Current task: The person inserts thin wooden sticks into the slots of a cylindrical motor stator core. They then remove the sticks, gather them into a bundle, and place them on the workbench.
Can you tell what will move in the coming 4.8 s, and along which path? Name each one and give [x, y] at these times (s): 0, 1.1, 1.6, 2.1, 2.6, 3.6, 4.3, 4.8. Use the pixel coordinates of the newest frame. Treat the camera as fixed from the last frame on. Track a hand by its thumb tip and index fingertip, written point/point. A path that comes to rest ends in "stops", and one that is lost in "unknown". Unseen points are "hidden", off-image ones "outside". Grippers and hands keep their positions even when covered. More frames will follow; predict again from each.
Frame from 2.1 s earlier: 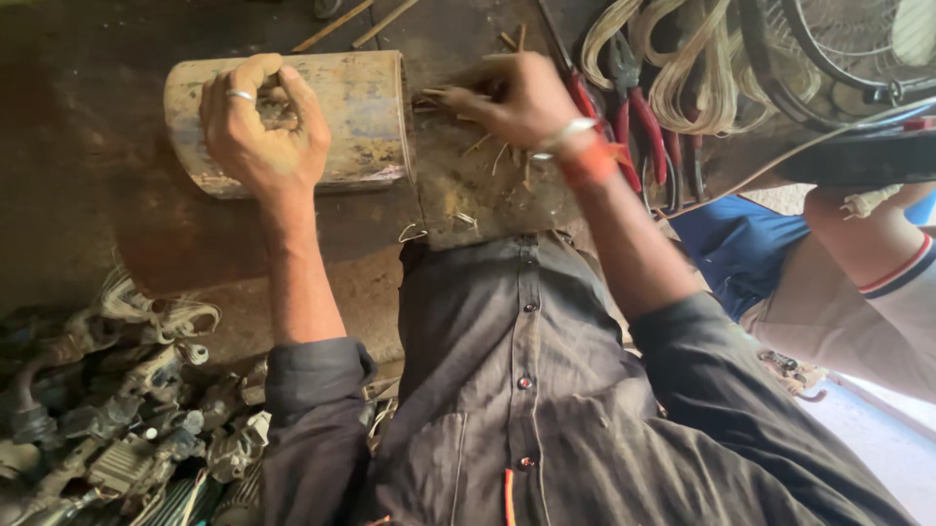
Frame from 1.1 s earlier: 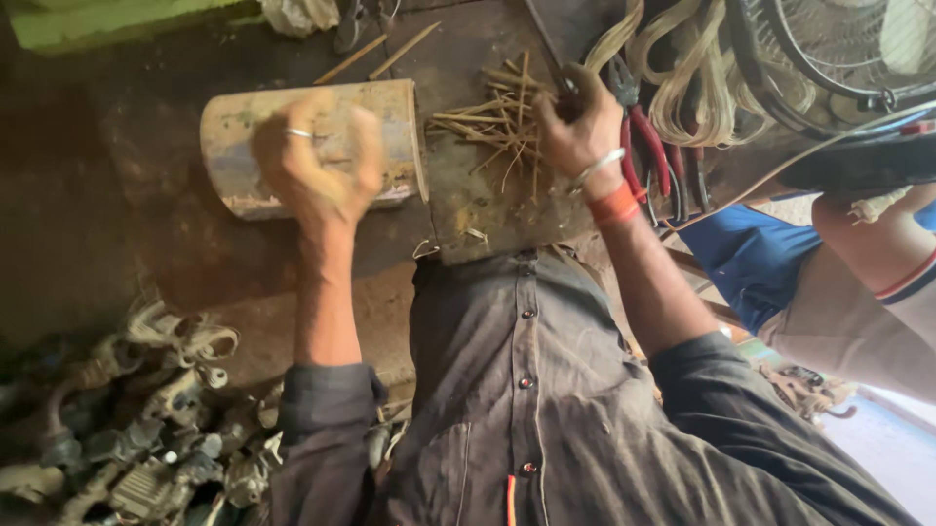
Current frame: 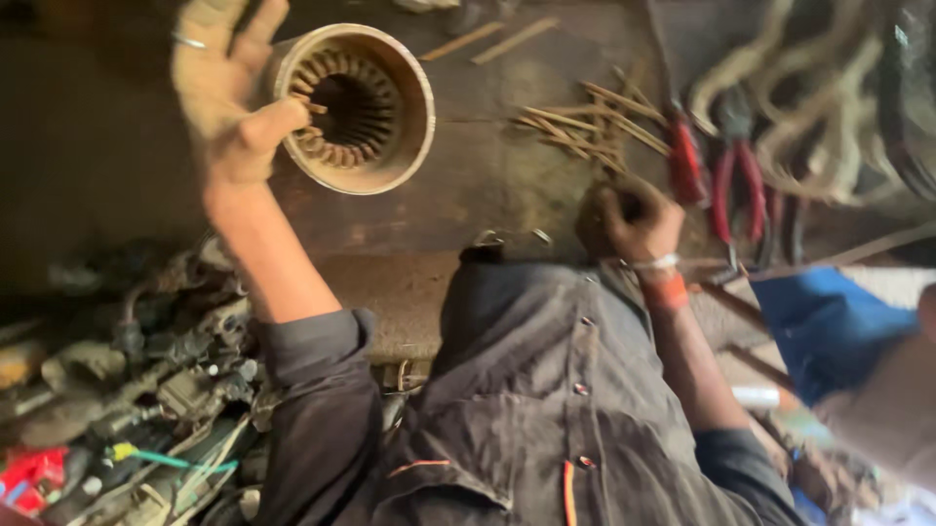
cylindrical motor stator core: [348, 108] [344, 100] [336, 104] [345, 106] [349, 108] [339, 97] [340, 70] [339, 63]
left hand: [287, 103]/outside [295, 98]/[260, 27] [277, 84]/[254, 30] [289, 87]/[257, 21] [290, 87]/[258, 23] [276, 80]/[261, 37] [270, 61]/[246, 0] [282, 68]/[253, 1]
right hand: [605, 191]/[614, 183] [310, 125]/[297, 105] [620, 128]/[622, 118] [385, 131]/[387, 114] [311, 116]/[328, 114] [638, 93]/[642, 108] [613, 189]/[618, 181] [613, 180]/[618, 177]

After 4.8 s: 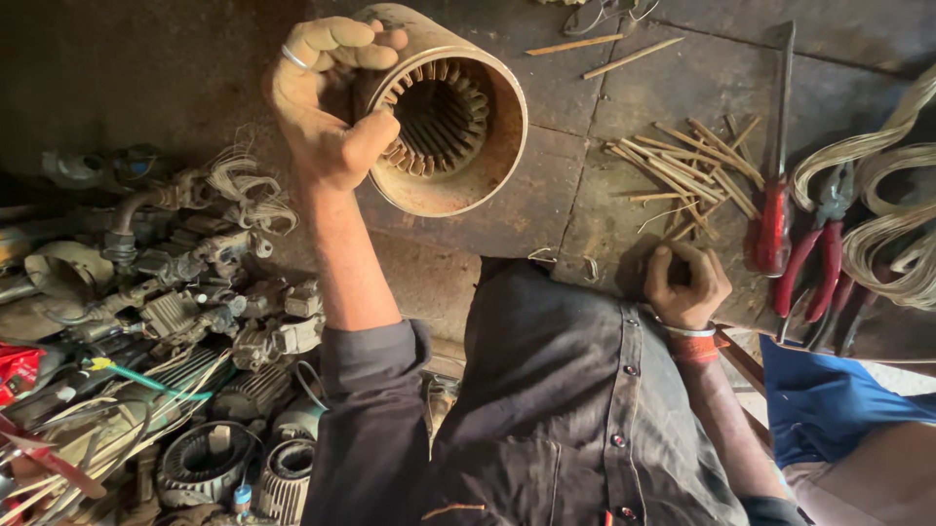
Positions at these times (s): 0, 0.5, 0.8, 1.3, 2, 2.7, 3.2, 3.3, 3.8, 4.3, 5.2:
cylindrical motor stator core: [436, 111] [430, 115] [433, 111] [438, 117] [451, 127] [460, 135] [455, 128] [452, 129] [455, 124] [441, 122] [389, 22]
left hand: [372, 104]/[359, 33] [364, 99]/[351, 34] [358, 90]/[340, 21] [361, 99]/[357, 56] [393, 119]/[391, 50] [363, 131]/[355, 47] [372, 21]/[379, 28] [377, 16]/[386, 24] [361, 23]/[375, 17] [269, 145]/[275, 141] [472, 210]/[480, 209]
right hand: [665, 247]/[671, 245] [665, 243]/[671, 240] [670, 245]/[677, 242] [676, 247]/[684, 242] [610, 252]/[615, 240] [430, 218]/[424, 183] [434, 218]/[431, 184] [434, 218]/[434, 188] [430, 220]/[434, 196] [403, 219]/[424, 195] [346, 127]/[346, 98]

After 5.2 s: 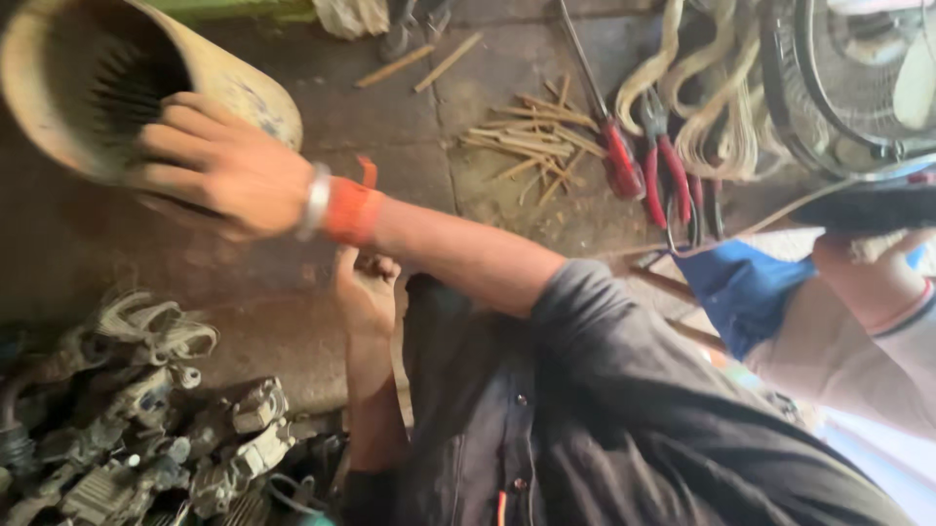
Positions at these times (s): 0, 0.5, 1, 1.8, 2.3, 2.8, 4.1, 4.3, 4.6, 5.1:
cylindrical motor stator core: [154, 96] [211, 133] stops
bundle of thin wooden sticks: [534, 137] [534, 137] [534, 137] [451, 190] [462, 182] [468, 200] [463, 198] [455, 198] [461, 199] [471, 195]
left hand: [350, 242]/[359, 238] [479, 145]/[464, 125] [506, 170]/[518, 171] [426, 161]/[448, 147] [429, 155]/[461, 144] [433, 158]/[466, 158] [452, 155]/[464, 169] [447, 158]/[457, 169] [449, 160]/[464, 162] [445, 160]/[466, 156]
right hand: [162, 210]/[148, 182] [573, 160]/[581, 143] [595, 170]/[597, 162] [567, 142]/[564, 133] [536, 177]/[536, 167] [524, 177]/[529, 170] [520, 156]/[534, 153] [526, 153]/[539, 150] [570, 155]/[566, 163] [561, 202]/[561, 215]

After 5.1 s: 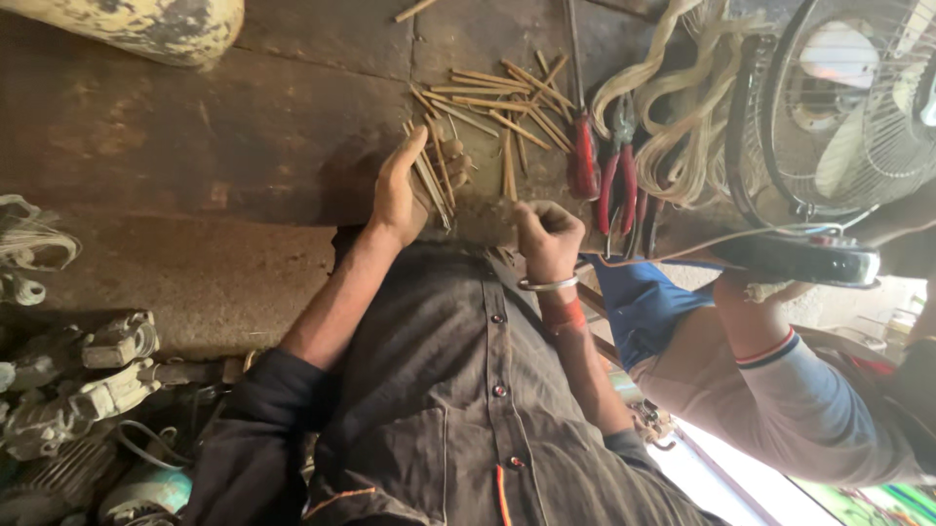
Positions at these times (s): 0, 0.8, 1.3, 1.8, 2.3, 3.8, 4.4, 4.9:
bundle of thin wooden sticks: [431, 175] [422, 181] [425, 178] [417, 182] [399, 182] [418, 182] stops
left hand: [414, 131]/[436, 132] [426, 139]/[436, 150] [409, 133]/[431, 138] [400, 127]/[417, 137] [382, 122]/[398, 149] [398, 131]/[418, 128] [412, 131]/[420, 145] [404, 124]/[409, 152]
right hand: [518, 205]/[515, 218] [491, 168]/[496, 168] [506, 183]/[505, 186] [507, 168]/[513, 179] [451, 180]/[458, 176] [498, 158]/[502, 145] [539, 122]/[543, 120] [532, 95]/[545, 98]

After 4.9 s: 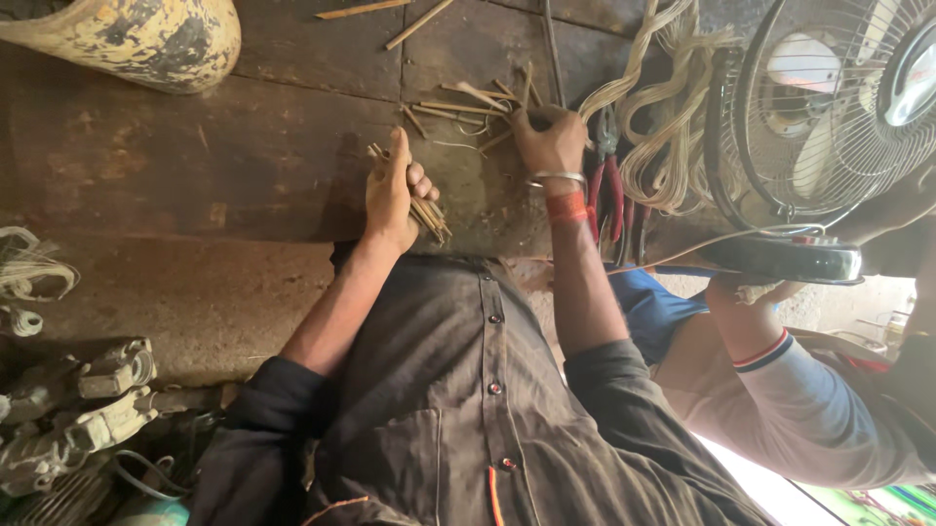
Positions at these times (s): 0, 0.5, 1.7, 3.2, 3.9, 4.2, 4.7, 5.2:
bundle of thin wooden sticks: [414, 197] [416, 186] [400, 187] [403, 182] [388, 186] [380, 188] [405, 186] [429, 181]
pale pointed wooden stick: [420, 23] [420, 23] [420, 23] [420, 23] [444, 16] [454, 17] [345, 165] [375, 187]
left hand: [400, 136]/[405, 164] [397, 135]/[421, 138] [402, 138]/[394, 156] [389, 139]/[398, 150] [381, 135]/[381, 157] [353, 149]/[370, 148] [399, 139]/[395, 170] [431, 147]/[439, 149]
right hand: [520, 109]/[533, 111] [551, 117]/[541, 126] [467, 109]/[475, 102] [480, 123]/[482, 117] [412, 44]/[432, 57] [429, 60]/[437, 80] [549, 130]/[561, 129] [529, 136]/[533, 133]

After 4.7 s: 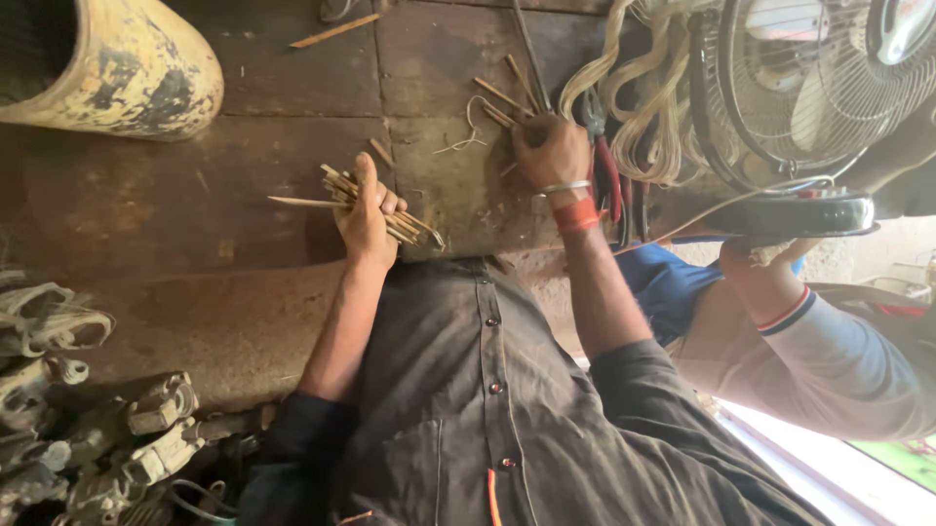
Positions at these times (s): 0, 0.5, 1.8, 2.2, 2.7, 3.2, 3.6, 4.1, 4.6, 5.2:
bundle of thin wooden sticks: [380, 207] [403, 198] [325, 139] [310, 137] [284, 145] [394, 180] [366, 191] [270, 188] [372, 183] [386, 186]
pale pointed wooden stick: [310, 202] [345, 216] [328, 195] [341, 192] [310, 189] hidden hidden hidden hidden hidden
thin wooden stick: hidden hidden [449, 122] [483, 150] [516, 150] [477, 128] hidden hidden hidden hidden
left hand: [365, 162]/[368, 193] [398, 164]/[408, 164] [353, 145]/[326, 118] [349, 169]/[307, 145] [324, 152]/[308, 165] [405, 169]/[411, 153] [376, 160]/[381, 169] [300, 155]/[282, 185] [377, 146]/[379, 158] [385, 170]/[383, 157]
right hand: [515, 125]/[528, 121] [492, 136]/[497, 132] [435, 148]/[425, 144] [474, 168]/[467, 173] [511, 162]/[504, 162] [460, 150]/[461, 155] [496, 146]/[494, 128] [530, 127]/[534, 113] [507, 102]/[513, 70] [468, 139]/[468, 112]

